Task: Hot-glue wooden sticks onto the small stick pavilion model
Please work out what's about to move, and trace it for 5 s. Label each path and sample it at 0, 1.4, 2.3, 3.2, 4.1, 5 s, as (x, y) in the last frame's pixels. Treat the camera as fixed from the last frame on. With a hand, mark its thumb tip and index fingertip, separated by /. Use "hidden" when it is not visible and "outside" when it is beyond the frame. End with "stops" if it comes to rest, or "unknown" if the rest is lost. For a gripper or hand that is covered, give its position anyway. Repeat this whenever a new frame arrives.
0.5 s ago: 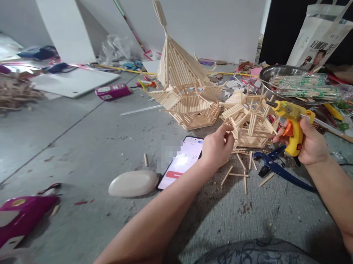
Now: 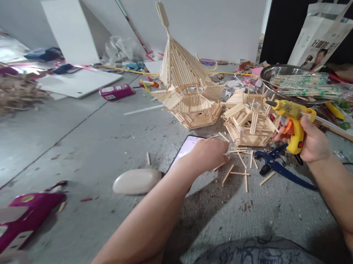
yellow hot glue gun: (294, 116) (304, 112) (307, 113) (306, 105) (296, 118) (297, 117)
left hand: (225, 157)/(223, 154) (234, 151)/(231, 151) (239, 155)/(239, 158) (245, 141)/(252, 133) (248, 134)/(247, 135) (248, 135)/(251, 138)
right hand: (303, 115)/(287, 125) (315, 112)/(295, 121) (319, 113)/(297, 123) (315, 107)/(296, 108) (296, 122)/(291, 126) (297, 120)/(292, 129)

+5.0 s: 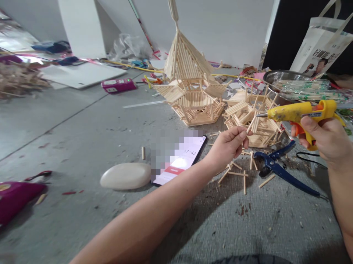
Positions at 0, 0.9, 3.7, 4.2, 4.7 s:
yellow hot glue gun: (301, 115) (302, 115) hidden hidden (312, 111)
left hand: (250, 132)/(252, 136) (251, 132)/(253, 136) (253, 123)/(248, 137) stops

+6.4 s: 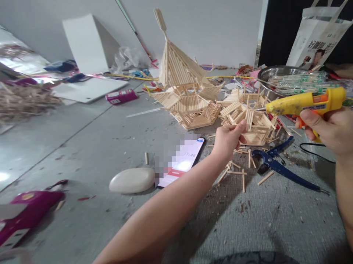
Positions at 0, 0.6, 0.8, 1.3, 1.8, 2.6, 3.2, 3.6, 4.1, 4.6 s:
yellow hot glue gun: (305, 105) (305, 105) (304, 105) (298, 108) (292, 110) (275, 119) (273, 120) (273, 120) (273, 120) (275, 118)
left hand: (246, 119)/(246, 133) (245, 126)/(248, 134) (245, 125)/(248, 134) (246, 130)/(249, 135) (246, 129)/(248, 138) stops

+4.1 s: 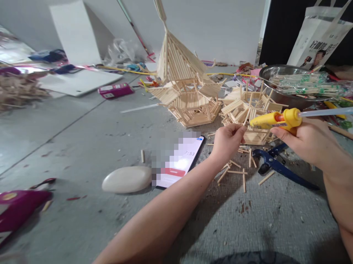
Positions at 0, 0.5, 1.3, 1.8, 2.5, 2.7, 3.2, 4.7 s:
yellow hot glue gun: (276, 120) (278, 118) (286, 115) (289, 113) (292, 112) (292, 112) (294, 112) (296, 110)
left hand: (246, 128)/(245, 138) (246, 127)/(246, 138) (244, 131)/(242, 144) (250, 133)/(242, 145) (250, 131)/(238, 143) (248, 131)/(237, 141) (250, 132)/(244, 126) (252, 133)/(247, 117)
right hand: (273, 128)/(281, 135) (275, 127)/(281, 131) (282, 122)/(286, 129) (286, 122)/(290, 125) (288, 121)/(292, 126) (289, 122)/(294, 127) (290, 121)/(295, 128) (291, 119)/(297, 129)

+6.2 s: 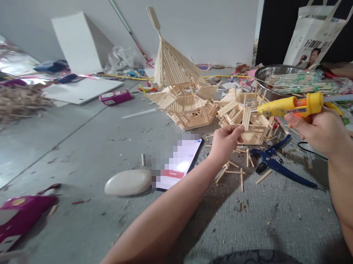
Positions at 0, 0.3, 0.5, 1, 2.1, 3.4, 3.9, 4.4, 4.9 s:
yellow hot glue gun: (290, 107) (289, 107) (290, 107) (289, 108) (289, 108) (288, 108) (278, 106) (275, 106) (274, 105)
left hand: (245, 126)/(244, 135) (246, 126)/(243, 135) (245, 126)/(242, 135) (244, 126)/(242, 134) (241, 123)/(244, 132) (240, 122)/(243, 134) stops
right hand: (286, 116)/(301, 132) (284, 116)/(301, 131) (284, 116)/(301, 131) (284, 117)/(302, 131) (285, 116)/(303, 132) (283, 117)/(296, 130) (273, 113)/(281, 113) (270, 114)/(274, 113) (269, 112)/(275, 112)

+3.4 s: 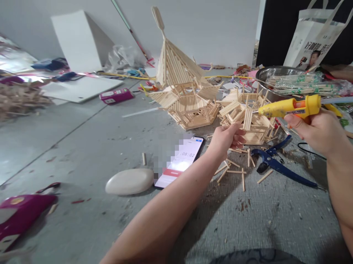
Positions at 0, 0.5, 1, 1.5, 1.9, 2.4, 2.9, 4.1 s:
yellow hot glue gun: (290, 109) (279, 106) (276, 107) stops
left hand: (242, 122)/(245, 134) (245, 122)/(247, 133) (243, 119)/(252, 135) (244, 120)/(252, 135) (245, 120)/(253, 135) (248, 128)/(244, 115) (251, 130)/(246, 118) (251, 130)/(247, 117)
right hand: (284, 117)/(297, 130) (275, 114)/(282, 113) (272, 114)/(275, 114) (270, 113)/(276, 112) stops

